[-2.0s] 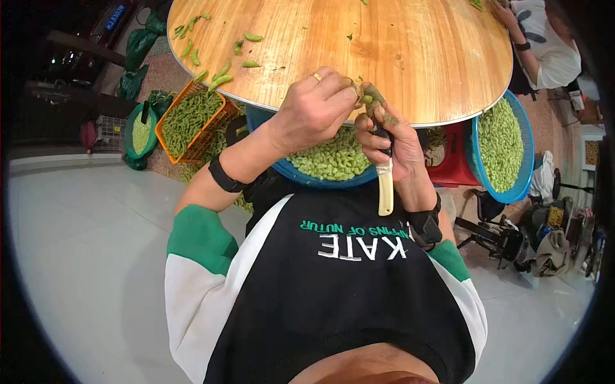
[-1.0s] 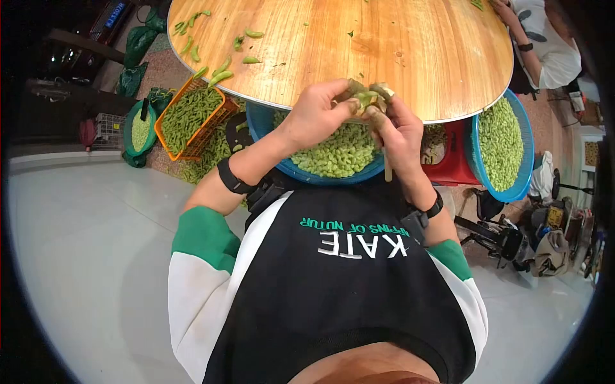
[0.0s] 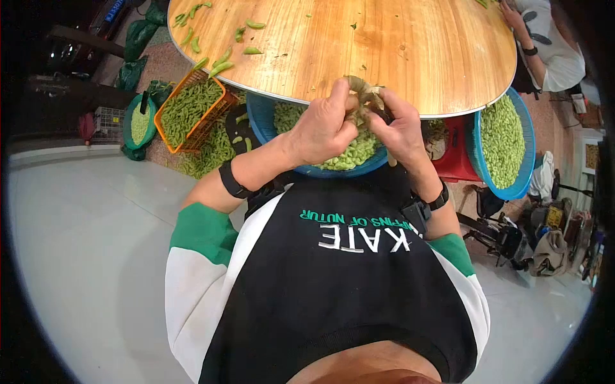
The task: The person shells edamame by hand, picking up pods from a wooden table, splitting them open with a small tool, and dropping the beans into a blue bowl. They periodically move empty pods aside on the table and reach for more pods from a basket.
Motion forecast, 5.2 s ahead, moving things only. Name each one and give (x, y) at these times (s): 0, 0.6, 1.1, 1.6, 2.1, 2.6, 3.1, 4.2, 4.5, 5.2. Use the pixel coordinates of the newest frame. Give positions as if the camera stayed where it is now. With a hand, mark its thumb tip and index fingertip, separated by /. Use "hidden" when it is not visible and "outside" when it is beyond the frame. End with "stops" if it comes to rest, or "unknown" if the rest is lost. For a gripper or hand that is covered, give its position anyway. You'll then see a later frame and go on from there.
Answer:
small knife with cream handle: (388, 142) (375, 129) (382, 129) (378, 147) (380, 142) (407, 140) (403, 135) (387, 130) (380, 129) (378, 127)
small green edamame pod: hidden outside outside outside outside hidden hidden (373, 71) (369, 70) (372, 87)
left hand: (352, 121)/(357, 93) (351, 116)/(352, 97) (347, 133)/(353, 119) (236, 70)/(236, 55) (229, 26)/(231, 21) outside outside (371, 69)/(372, 70) (364, 68)/(367, 69) (366, 82)/(366, 88)
right hand: (367, 113)/(369, 102) (362, 123)/(368, 109) (369, 123)/(374, 114) (367, 147)/(368, 138) (372, 145)/(372, 131) (400, 108)/(392, 90) (407, 92)/(396, 78) (385, 89)/(376, 64) (377, 87)/(369, 69) (369, 98)/(374, 74)

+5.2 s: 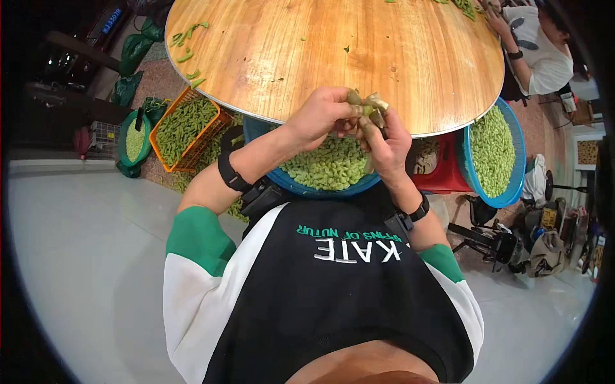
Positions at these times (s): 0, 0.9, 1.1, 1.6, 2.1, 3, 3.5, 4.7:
small knife with cream handle: (371, 150) (409, 129) (410, 125) (410, 122) (410, 127) (411, 129) (409, 135) (382, 163)
bunch of green edamame pods: outside outside outside outside (321, 28) stops
green edamame pod: hidden hidden hidden hidden hidden hidden (396, 24) (367, 99)
left hand: (359, 107)/(360, 114) outside outside outside outside (380, 25)/(382, 25) (386, 33)/(383, 28) (361, 105)/(359, 105)
right hand: (362, 122)/(367, 99) (404, 98)/(400, 86) (402, 102)/(402, 89) (402, 103)/(402, 89) (403, 100)/(403, 88) (406, 99)/(402, 84) (412, 97)/(408, 80) (381, 119)/(363, 96)

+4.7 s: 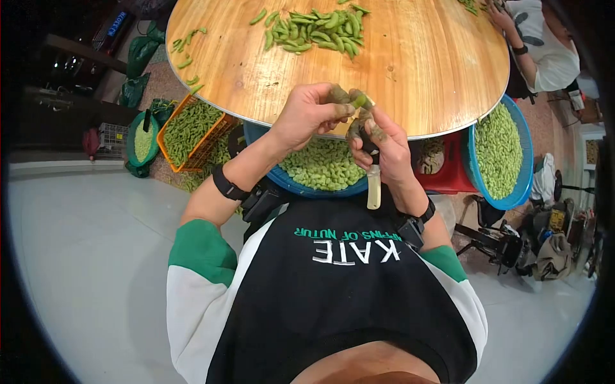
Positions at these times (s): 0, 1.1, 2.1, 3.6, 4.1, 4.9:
small knife with cream handle: (373, 167) (371, 189) (363, 157) (347, 181) (337, 177) (361, 155)
green edamame pod: (357, 102) (347, 125) (345, 147) hidden hidden hidden
left hand: (351, 108)/(349, 108) (335, 135)/(327, 131) (340, 159)/(334, 158) (345, 122)/(352, 115) (261, 47)/(255, 42) (340, 104)/(337, 106)
right hand: (370, 122)/(353, 99) (365, 133)/(349, 127) (350, 148)/(355, 135) (341, 182)/(339, 172) (334, 182)/(328, 169) (355, 110)/(343, 99)

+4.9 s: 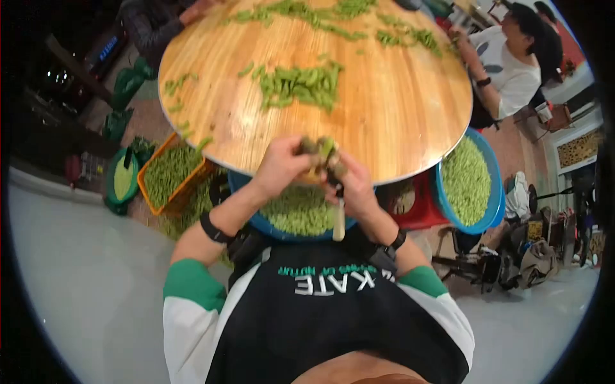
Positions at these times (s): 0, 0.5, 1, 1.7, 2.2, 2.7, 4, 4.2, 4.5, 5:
small knife with cream handle: (339, 200) (338, 207) (341, 219) (339, 214) (342, 192) (347, 202) (337, 209) (338, 209) (342, 213) (355, 224)
green edamame pod: (326, 149) (321, 155) (320, 170) (320, 170) (324, 191) (320, 204) hidden hidden hidden hidden
green edamame pod: hidden hidden hidden hidden hidden hidden (319, 157) (320, 156) (325, 162) (334, 174)
left hand: (320, 157)/(317, 158) (315, 163)/(312, 164) (308, 169)/(311, 169) (312, 177)/(314, 182) (316, 201)/(313, 199) (306, 207)/(310, 200) (312, 168)/(314, 160) (313, 167)/(315, 162) (313, 167)/(315, 162) (320, 183)/(316, 180)
right hand: (333, 161)/(322, 151) (331, 168)/(318, 166) (337, 175)/(328, 182) (329, 182)/(323, 175) (332, 187)/(333, 177) (337, 199)/(341, 192) (333, 169)/(317, 158) (335, 173)/(319, 160) (337, 176)/(323, 169) (350, 182)/(337, 177)

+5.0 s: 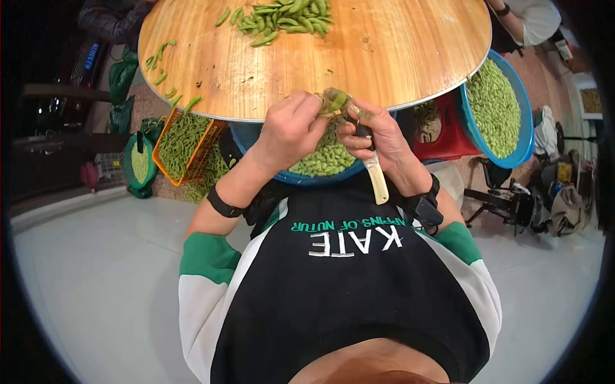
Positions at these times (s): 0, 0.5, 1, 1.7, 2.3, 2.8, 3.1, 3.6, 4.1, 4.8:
small knife with cream handle: (370, 160) (377, 161) (353, 128) (366, 138) (337, 142) (354, 133) (357, 139) (360, 142) (356, 149) (352, 146)
green edamame pod: (335, 103) (347, 106) (341, 129) (336, 137) hidden hidden hidden hidden hidden hidden
green edamame pod: (264, 39) (264, 39) (264, 39) (264, 39) (264, 39) (304, 58) (325, 78) (330, 82) (327, 89) (334, 99)
left hand: (321, 115)/(314, 113) (334, 112)/(341, 113) (331, 135)/(332, 134) (319, 146)/(325, 132) (245, 75)/(246, 67) (292, 69)/(293, 66) (317, 90)/(318, 84) (315, 88)/(319, 82) (313, 101)/(309, 93) (321, 117)/(325, 115)
right hand: (357, 109)/(340, 105) (359, 119)/(341, 102) (350, 129)/(357, 121) (355, 140)/(358, 131) (321, 152)/(326, 138) (340, 92)/(323, 80) (342, 94)/(324, 87) (345, 94)/(329, 89) (345, 96)/(324, 89) (337, 107)/(332, 103)

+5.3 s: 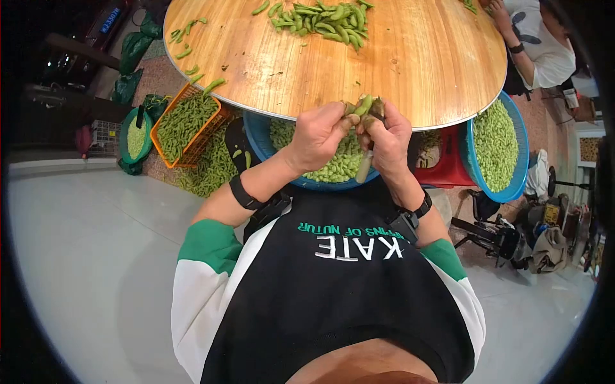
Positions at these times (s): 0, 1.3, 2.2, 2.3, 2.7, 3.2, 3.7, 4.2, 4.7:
small knife with cream handle: (368, 152) (374, 157) (363, 144) (361, 146) (361, 136) (374, 147) (369, 152) (376, 162) (375, 168)
green edamame pod: (362, 107) (340, 120) (282, 100) (258, 110) hidden hidden hidden hidden hidden
green edamame pod: (260, 8) (260, 8) (260, 8) (260, 8) (260, 8) (309, 27) (352, 90) (355, 107) (352, 103)
left hand: (351, 118)/(351, 117) (321, 128)/(323, 121) (266, 108)/(268, 101) (242, 113)/(245, 104) (242, 25)/(245, 22) (299, 35)/(300, 33) (341, 102)/(341, 95) (339, 104)/(341, 104) (342, 114)/(339, 106)
right hand: (365, 118)/(360, 109) (357, 130)/(355, 119) (349, 146)/(348, 136) (346, 149)/(346, 138) (350, 141)/(343, 120) (369, 108)/(355, 89) (364, 113)/(349, 105) (373, 116)/(358, 114) (371, 114)/(349, 100)

